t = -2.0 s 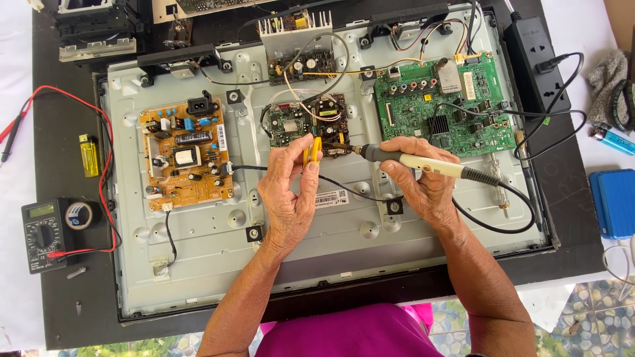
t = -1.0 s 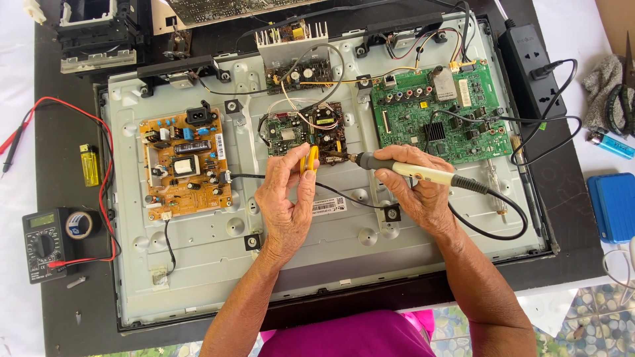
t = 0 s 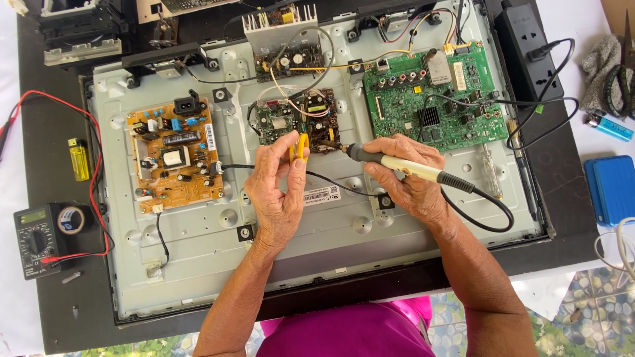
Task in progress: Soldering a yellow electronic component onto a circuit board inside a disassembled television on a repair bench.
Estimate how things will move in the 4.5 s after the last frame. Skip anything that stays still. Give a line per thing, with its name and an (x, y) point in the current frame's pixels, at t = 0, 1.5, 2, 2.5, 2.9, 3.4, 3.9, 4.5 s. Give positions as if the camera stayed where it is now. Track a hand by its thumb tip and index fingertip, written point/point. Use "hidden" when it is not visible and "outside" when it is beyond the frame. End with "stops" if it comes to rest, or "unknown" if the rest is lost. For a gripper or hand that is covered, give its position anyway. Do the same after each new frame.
small yellow solder spool: (300, 147) (294, 159) (294, 154) (291, 152) (291, 151) (293, 149) (294, 148) (297, 146)
left hand: (296, 159)/(294, 135) (295, 169)/(287, 147) (294, 164)/(286, 144) (291, 162)/(284, 137) (293, 160)/(287, 135) (293, 161)/(288, 133) stops

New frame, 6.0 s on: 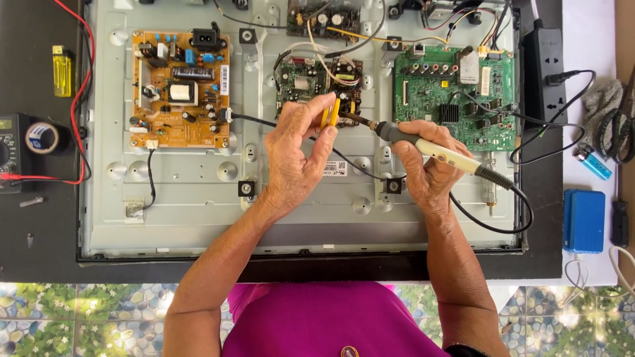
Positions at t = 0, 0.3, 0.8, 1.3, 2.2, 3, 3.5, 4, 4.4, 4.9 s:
cream and grey soldering iron: (431, 149) (450, 146) (438, 159) (440, 159) (444, 162) (438, 163) (436, 160) (434, 158) (447, 159) (443, 137)
small yellow solder spool: (331, 113) (333, 119) (334, 113) (339, 111) (346, 117) (345, 117) (347, 116) (346, 118) (342, 109) (353, 80)
left hand: (330, 126)/(331, 96) (331, 133)/(332, 100) (334, 126)/(333, 95) (338, 125)/(337, 94) (346, 134)/(346, 103) (346, 130)/(344, 100) (348, 131)/(346, 102) (333, 127)/(343, 100) (327, 116)/(338, 88) (340, 92)/(349, 61)
right hand: (397, 140)/(404, 126) (419, 135)/(418, 125) (408, 148)/(412, 137) (410, 146)/(413, 138) (416, 151)/(418, 142) (410, 150)/(414, 141) (410, 147)/(411, 139) (409, 142)/(411, 136) (423, 146)/(425, 136) (417, 122)/(425, 111)

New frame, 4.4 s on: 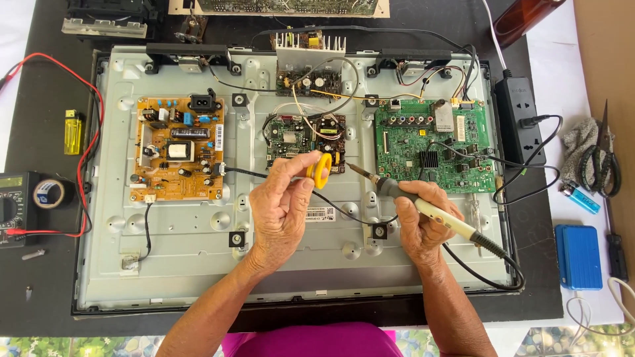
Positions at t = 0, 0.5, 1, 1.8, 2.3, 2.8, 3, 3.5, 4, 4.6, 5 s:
cream and grey soldering iron: (427, 208) (418, 190) (413, 175) (399, 186) stops
small yellow solder spool: (320, 171) (330, 144) (340, 144) stops
left hand: (307, 177)/(316, 152) (319, 154)/(325, 128) (334, 151)/(344, 125) (331, 151)/(341, 128) stops
right hand: (403, 196)/(404, 186) (393, 176)/(400, 166) (387, 164)/(390, 153) (373, 174)/(377, 162) stops

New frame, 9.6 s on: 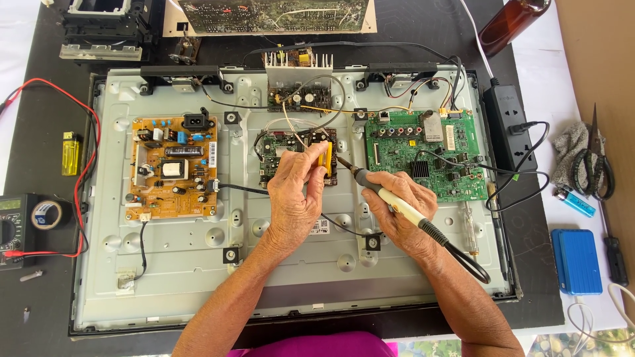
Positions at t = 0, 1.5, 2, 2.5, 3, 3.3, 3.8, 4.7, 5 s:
cream and grey soldering iron: (388, 196) (385, 195) (382, 196) (393, 197) (423, 191) (421, 180) (395, 192) (392, 190) (390, 190)
small yellow solder spool: (327, 157) (327, 154) (328, 155) (329, 157) (331, 141) (349, 135) (323, 131) (332, 141) (337, 139)
left hand: (319, 165)/(324, 142) (319, 160)/(325, 137) (321, 159)/(328, 137) (322, 164)/(329, 142) (322, 150)/(327, 125) (343, 142)/(349, 117) (314, 144)/(318, 119) (328, 142)/(336, 124) (332, 143)/(341, 124)
right hand: (364, 187)/(368, 176) (362, 184)/(365, 172) (361, 186)/(363, 172) (369, 186)/(373, 175) (408, 175)/(396, 174) (394, 167)/(403, 156) (368, 180)/(372, 168) stops

